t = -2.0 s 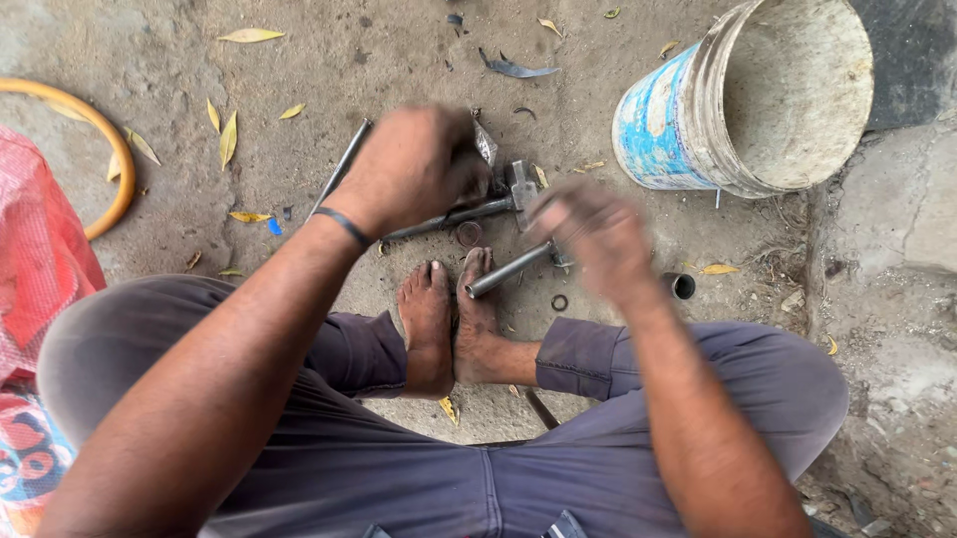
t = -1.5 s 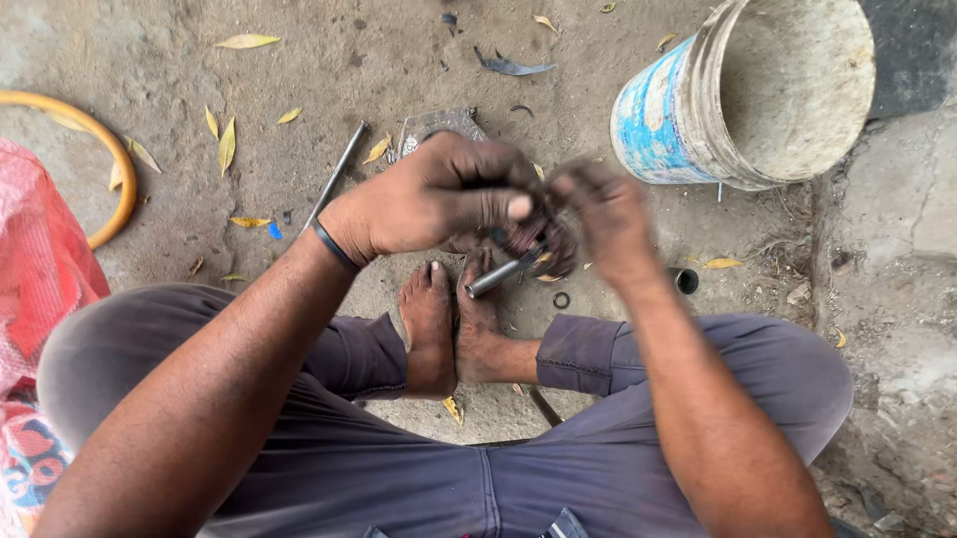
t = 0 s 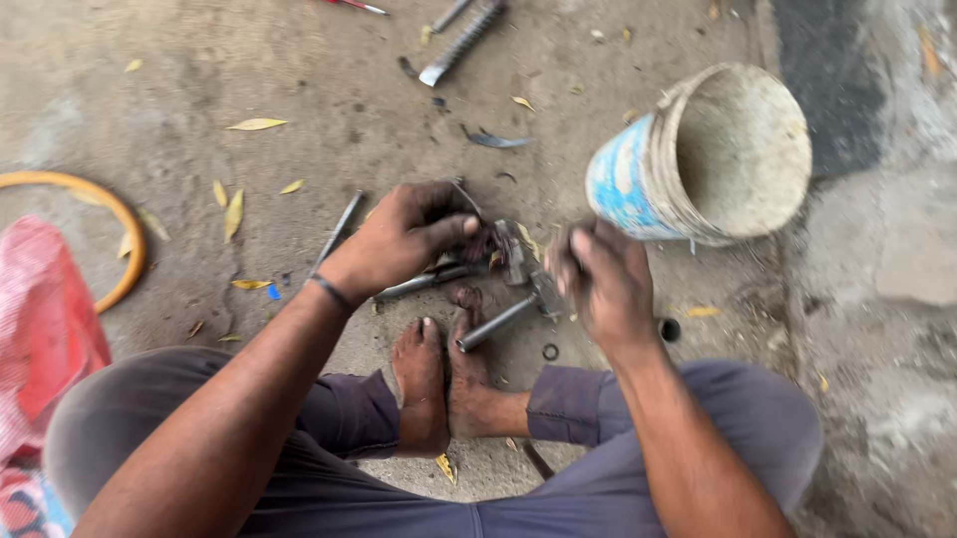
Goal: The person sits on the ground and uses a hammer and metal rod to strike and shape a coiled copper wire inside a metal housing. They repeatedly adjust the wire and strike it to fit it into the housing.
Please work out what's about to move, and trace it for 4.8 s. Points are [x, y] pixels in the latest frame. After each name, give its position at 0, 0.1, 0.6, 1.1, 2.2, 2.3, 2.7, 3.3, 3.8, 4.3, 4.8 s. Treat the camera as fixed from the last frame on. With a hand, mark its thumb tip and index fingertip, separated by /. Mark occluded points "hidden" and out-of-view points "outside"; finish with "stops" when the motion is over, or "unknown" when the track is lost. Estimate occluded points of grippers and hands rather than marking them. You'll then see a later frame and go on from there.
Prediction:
copper wire coil: [473, 244] [513, 261] [522, 279] [451, 247] [472, 266] [492, 262] [491, 260] [479, 246] [490, 281] [493, 257] [476, 250]
left hand: [476, 228]/[473, 230] [487, 248]/[490, 242] [543, 280]/[548, 236] [445, 172]/[448, 221] [443, 192]/[459, 226] [485, 204]/[478, 220] [480, 190]/[465, 225] [476, 185]/[448, 205] [498, 225]/[474, 244] [486, 191]/[468, 224] [476, 186]/[451, 209]
right hand: [567, 243]/[550, 266] [562, 228]/[550, 240] [542, 256]/[517, 244] [468, 306]/[468, 276] [477, 302]/[492, 250] [489, 284]/[495, 241] [511, 285]/[500, 250] [486, 307]/[487, 320] [555, 248]/[539, 254] [506, 287]/[494, 280] [497, 307]/[487, 320]

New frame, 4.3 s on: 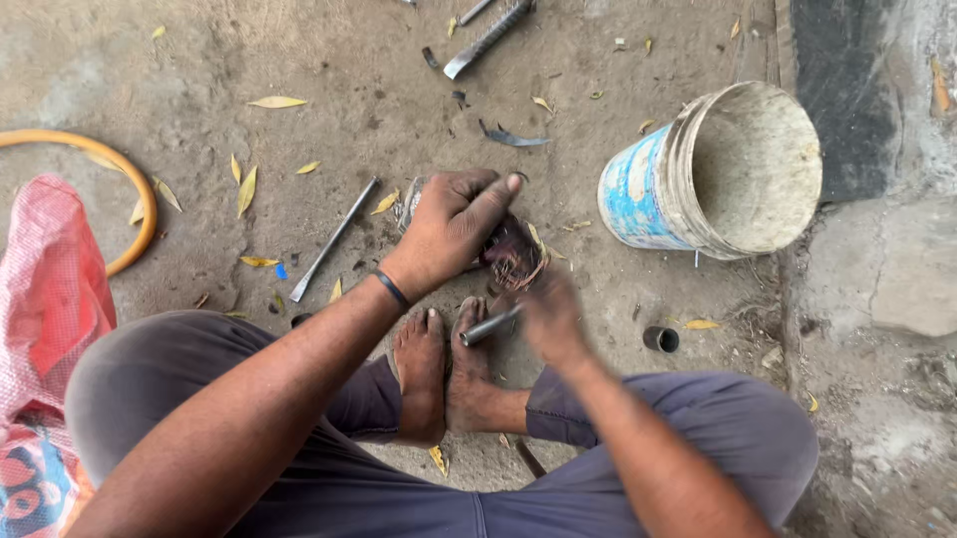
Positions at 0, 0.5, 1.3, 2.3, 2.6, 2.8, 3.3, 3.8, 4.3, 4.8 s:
copper wire coil: [511, 251] [495, 243] [484, 262] [513, 225] [524, 285] [532, 263] [513, 288] [526, 266] [527, 243] [491, 230]
left hand: [511, 185]/[488, 217] [501, 180]/[473, 201] [504, 204]/[480, 217] [501, 185]/[478, 215] [539, 240]/[524, 252] [529, 199]/[509, 239] [538, 247]/[515, 254] [523, 203]/[503, 236] [512, 178]/[493, 224] [509, 204]/[478, 212]
right hand: [519, 283]/[508, 274] [510, 301]/[499, 314] [515, 280]/[507, 290] [503, 290]/[488, 291] [557, 233]/[547, 242] [505, 286]/[490, 312] [541, 250]/[534, 245] [509, 278]/[504, 268] [508, 280]/[492, 272] [488, 299]/[492, 297]

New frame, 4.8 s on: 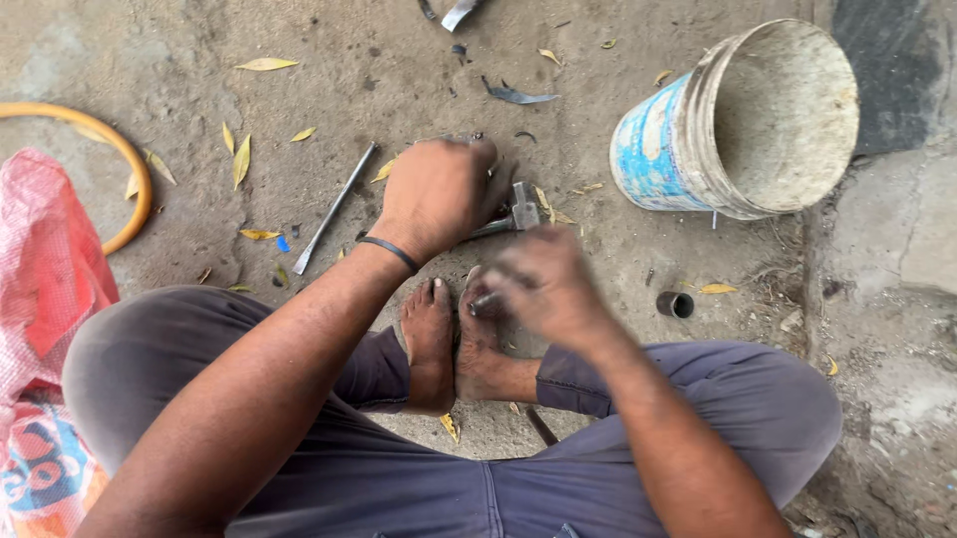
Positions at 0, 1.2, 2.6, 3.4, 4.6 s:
copper wire coil: [493, 194] [508, 204] [542, 227] [540, 244] [483, 192]
left hand: [513, 165]/[479, 175] [515, 155]/[483, 174] [541, 197]/[517, 194] [548, 207]/[519, 203] [513, 184]/[468, 162]
right hand: [492, 268]/[497, 266] [492, 260]/[502, 262] [545, 211]/[536, 218] [540, 222]/[526, 232] [516, 259]/[509, 253]

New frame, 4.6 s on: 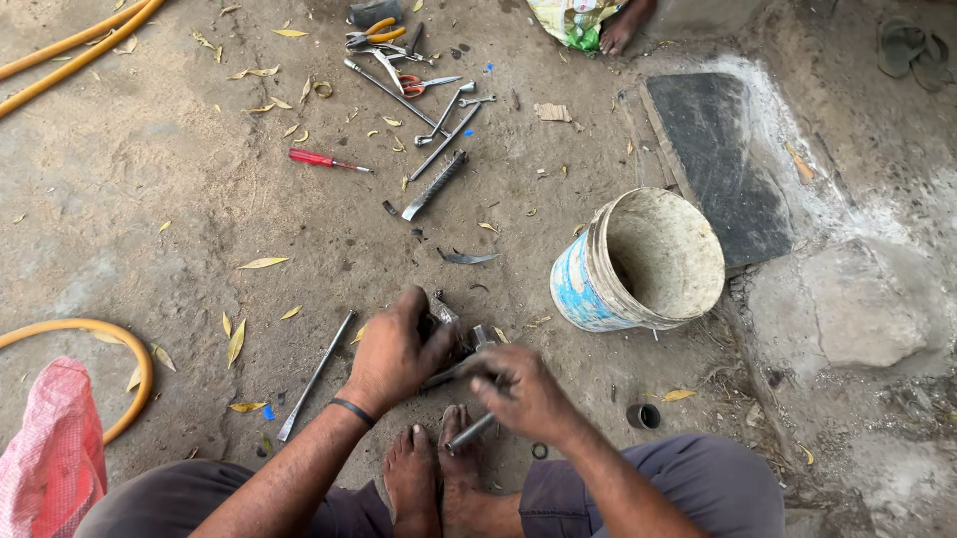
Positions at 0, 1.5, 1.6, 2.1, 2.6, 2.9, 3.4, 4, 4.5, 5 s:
copper wire coil: [438, 336] [473, 329] [448, 307] [484, 371] [486, 369] [456, 350] [485, 338] [473, 348] [437, 319] [434, 305]
left hand: [460, 327]/[424, 316] [458, 345]/[461, 307] [433, 310]/[433, 285] [482, 345]/[464, 344] [483, 341]/[483, 335] [474, 341]/[467, 321] [479, 335]/[489, 316] [467, 324]/[454, 342] [424, 285]/[421, 305] [408, 269]/[417, 294]
right hand: [476, 388]/[469, 384] [462, 375]/[455, 351] [471, 360]/[458, 352] [511, 335]/[501, 331] [481, 352]/[471, 355] [497, 344]/[490, 352] [488, 350]/[482, 351] [502, 359]/[500, 357] [434, 434]/[441, 425] [410, 489]/[420, 490]

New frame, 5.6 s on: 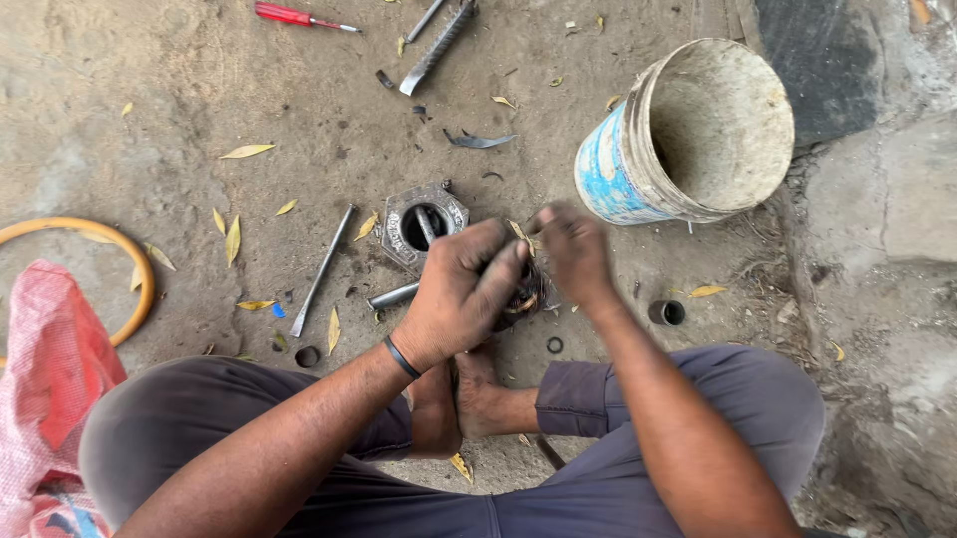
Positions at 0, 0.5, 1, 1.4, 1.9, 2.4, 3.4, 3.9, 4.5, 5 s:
copper wire coil: [517, 290] [424, 202] [431, 192] [451, 212] [461, 223] [443, 200] [453, 254] [453, 222] [440, 218] [471, 242]
left hand: [517, 251]/[502, 266] [406, 170]/[399, 185] [421, 161]/[412, 178] [433, 172]/[429, 201] [455, 188]/[443, 196] [436, 166]/[423, 186] [454, 189]/[452, 224] [452, 179]/[433, 199] [423, 162]/[432, 196] [465, 183]/[463, 210]
right hand: [542, 212]/[532, 234] [450, 356]/[448, 341] [435, 356]/[441, 355] [426, 338]/[435, 337] [447, 332]/[448, 326] [430, 371]/[430, 368] [489, 250]/[475, 206] [459, 297]/[457, 288] [442, 300]/[450, 299] [463, 284]/[454, 274]

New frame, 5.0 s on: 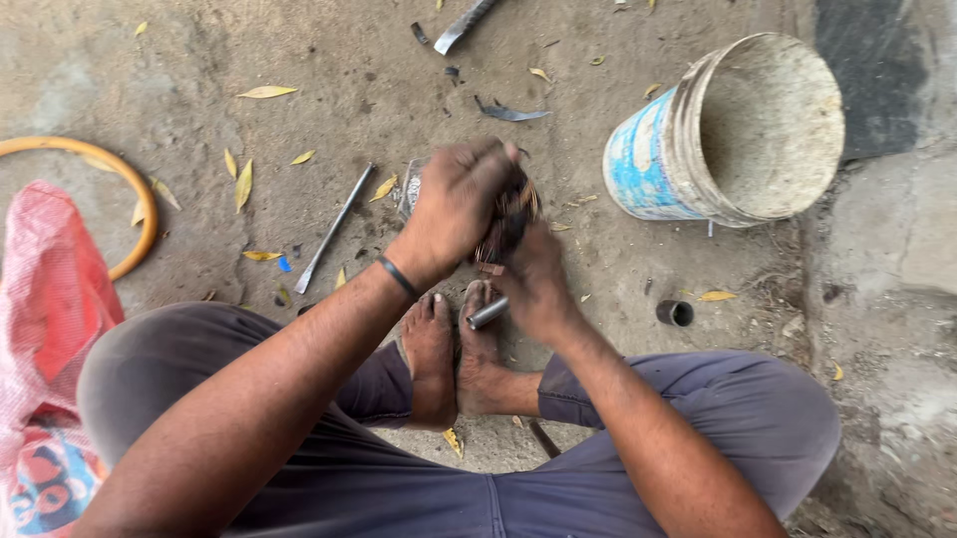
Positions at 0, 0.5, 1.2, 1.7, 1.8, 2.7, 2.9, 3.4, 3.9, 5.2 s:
copper wire coil: [507, 218] [526, 229] [491, 217] [508, 255] [499, 211] [491, 195] [492, 211] [473, 189] [510, 206] [523, 218]
left hand: [511, 154]/[502, 183] [528, 175]/[511, 196] [513, 175]/[491, 186] [521, 193]/[508, 206] [498, 148]/[490, 179] [516, 175]/[464, 156] [508, 180]/[498, 156] [470, 118]/[455, 155] [528, 166]/[491, 173] [524, 160]/[513, 180]
right hand: [489, 261]/[480, 249] [515, 238]/[505, 245] [537, 227]/[526, 234] [537, 219]/[520, 231] [469, 270]/[471, 301] [520, 249]/[507, 265] [523, 267]/[511, 284] [480, 305]/[484, 309] [474, 285]/[473, 275] [478, 273]/[474, 265]

